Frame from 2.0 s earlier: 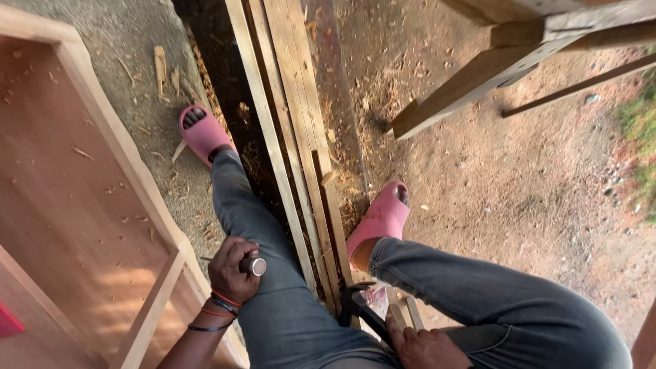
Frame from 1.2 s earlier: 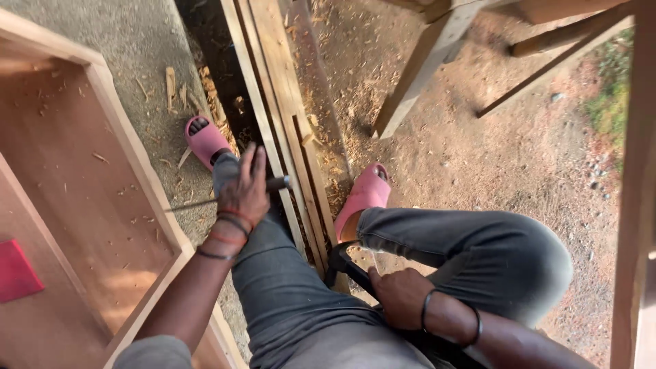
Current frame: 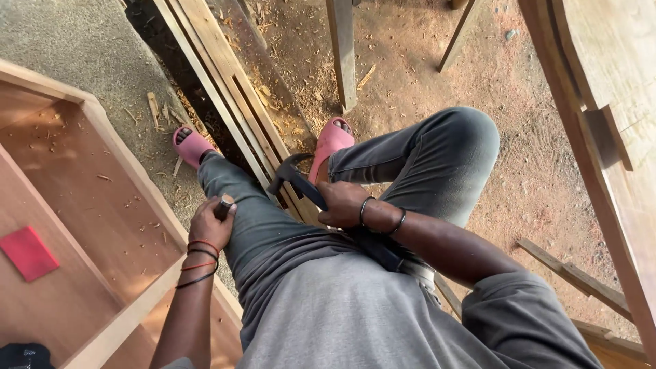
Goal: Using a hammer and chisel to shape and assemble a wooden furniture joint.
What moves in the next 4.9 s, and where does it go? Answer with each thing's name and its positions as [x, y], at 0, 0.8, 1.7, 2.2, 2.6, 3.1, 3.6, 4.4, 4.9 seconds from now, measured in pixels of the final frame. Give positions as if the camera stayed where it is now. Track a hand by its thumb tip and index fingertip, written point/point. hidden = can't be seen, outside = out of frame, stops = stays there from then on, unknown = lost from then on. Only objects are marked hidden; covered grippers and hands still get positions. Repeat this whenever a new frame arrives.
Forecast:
black claw hammer: [332, 210] [333, 210] [336, 202] [358, 139] [376, 142] [341, 177] stops
wooden-handled chisel: [217, 215] [218, 207] [207, 211] [229, 177] [261, 155] [271, 167] [267, 158] [271, 149] [262, 148]
left hand: [236, 208]/[223, 199] [235, 197]/[225, 193] [236, 203]/[234, 190] [245, 181]/[251, 183] [276, 181]/[274, 184] [283, 191]/[289, 190] [271, 192]/[274, 181] [282, 170]/[283, 167] [292, 174]/[276, 167]
right hand: [321, 216]/[323, 197] [313, 218]/[323, 192] [337, 217]/[346, 208] [356, 177]/[345, 161] [350, 159]/[364, 162] [327, 170]/[347, 163] [324, 189]/[345, 180] [324, 185]/[345, 179] [318, 182]/[344, 178]

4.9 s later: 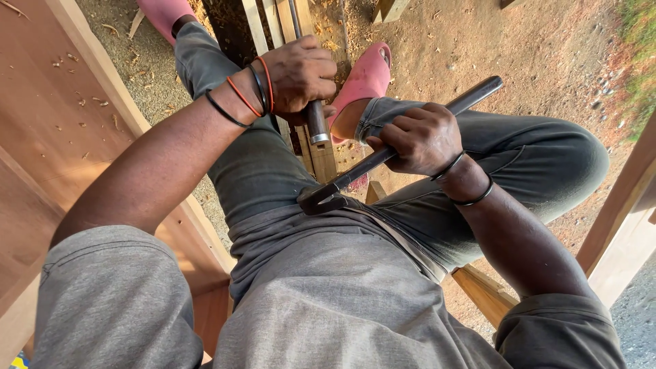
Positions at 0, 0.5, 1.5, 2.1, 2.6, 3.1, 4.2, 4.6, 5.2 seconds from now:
black claw hammer: [396, 148] [401, 137] [407, 133] [413, 129] [407, 134] [409, 131] [409, 135] [414, 133] [409, 132]
left hand: [334, 112]/[316, 96] [323, 100]/[314, 99] [317, 105]/[314, 102] [312, 93]/[313, 90] [318, 105]/[318, 101] [319, 102]/[319, 101] [322, 102]/[321, 100] [321, 104]/[321, 99] [316, 103]/[317, 96]
right hand: [367, 139]/[401, 146] [371, 126]/[403, 137] [383, 115]/[410, 129] [388, 111]/[412, 125] [383, 119]/[408, 132] [387, 112]/[412, 127] [385, 118]/[414, 134] [390, 114]/[416, 129] [390, 111]/[412, 125]

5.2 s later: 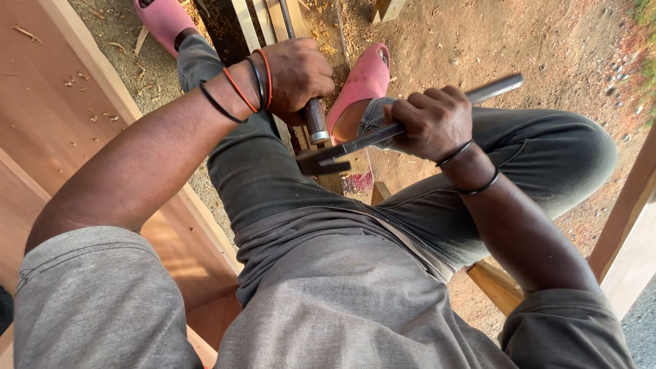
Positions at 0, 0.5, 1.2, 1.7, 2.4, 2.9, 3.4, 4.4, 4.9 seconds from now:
black claw hammer: [404, 126] [406, 121] [405, 124] [404, 123] [398, 120] [400, 122] [393, 129] [393, 118] [388, 111]
wooden-handled chisel: [299, 62] [298, 61] [297, 61] [298, 60] [298, 53] [297, 48] [303, 47] [284, 50] [279, 34]
left hand: [311, 103]/[311, 96] [311, 96]/[310, 95] [308, 98]/[307, 95] [308, 95]/[306, 93] [312, 87]/[306, 85] [310, 81]/[309, 80] [322, 68]/[312, 69] [308, 87]/[299, 82] [293, 71]/[289, 65]
right hand: [384, 106]/[407, 119] [382, 107]/[405, 116] [381, 111]/[407, 122] [378, 107]/[407, 121] [381, 99]/[402, 112] [377, 112]/[401, 117] [366, 116]/[395, 120] [365, 112]/[390, 113] [373, 104]/[388, 106]

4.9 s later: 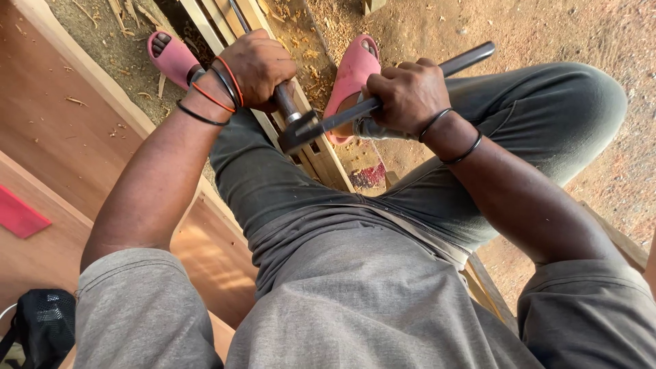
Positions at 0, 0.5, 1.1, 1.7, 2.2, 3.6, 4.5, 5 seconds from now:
black claw hammer: [381, 100] [379, 108] [382, 104] [380, 109] [378, 110] [377, 110] outside hidden
wooden-handled chisel: [262, 56] [269, 69] [264, 55] [268, 60] [272, 69] [177, 126] [250, 239] hidden
left hand: [283, 86]/[278, 83] [294, 97]/[285, 100] [279, 91]/[279, 84] [293, 94]/[287, 93] [295, 92]/[291, 94] [198, 106]/[193, 96] [262, 243]/[267, 242] unknown
right hand: [365, 98]/[380, 96] [360, 102]/[381, 104] [365, 103]/[377, 100] [361, 100]/[384, 103] [358, 101]/[383, 101] [363, 123]/[373, 110] [652, 118]/outside [438, 195]/[436, 195]

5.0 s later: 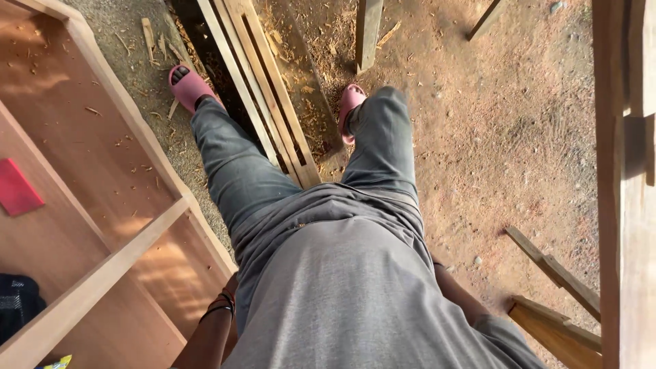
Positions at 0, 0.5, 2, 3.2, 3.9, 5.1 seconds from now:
black claw hammer: hidden hidden hidden [333, 8] [327, 16] [318, 3]
wooden-handled chisel: hidden hidden [218, 234] [228, 191] [236, 209] [196, 146]
right hand: [414, 218]/[413, 221] [414, 179]/[413, 182] [397, 134]/[398, 136] [318, 3]/[325, 8] [314, 7]/[317, 11] outside

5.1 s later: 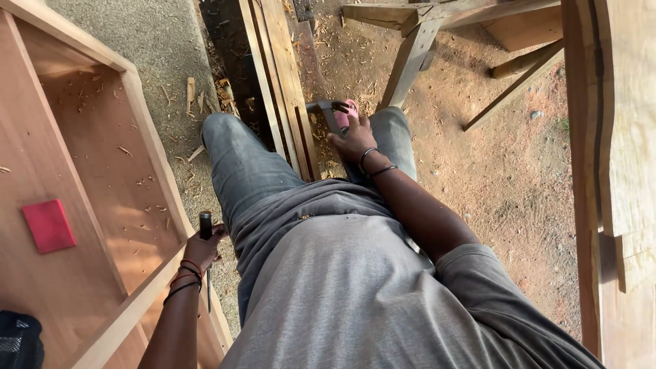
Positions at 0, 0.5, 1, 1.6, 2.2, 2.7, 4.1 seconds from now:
wooden-handled chisel: [207, 258] [222, 274] [229, 275] [204, 216] [212, 187] [202, 149] [201, 139]
left hand: [226, 232]/[227, 230] [240, 258]/[238, 261] [229, 255]/[246, 268] [218, 207]/[219, 210] [225, 182]/[223, 161] [237, 131]/[238, 127] [235, 129]/[238, 122]
right hand: [329, 140]/[349, 118] [304, 169]/[273, 147] outside [432, 188]/[433, 199] [399, 124]/[403, 111] [144, 350]/[142, 322] outside/[144, 363]

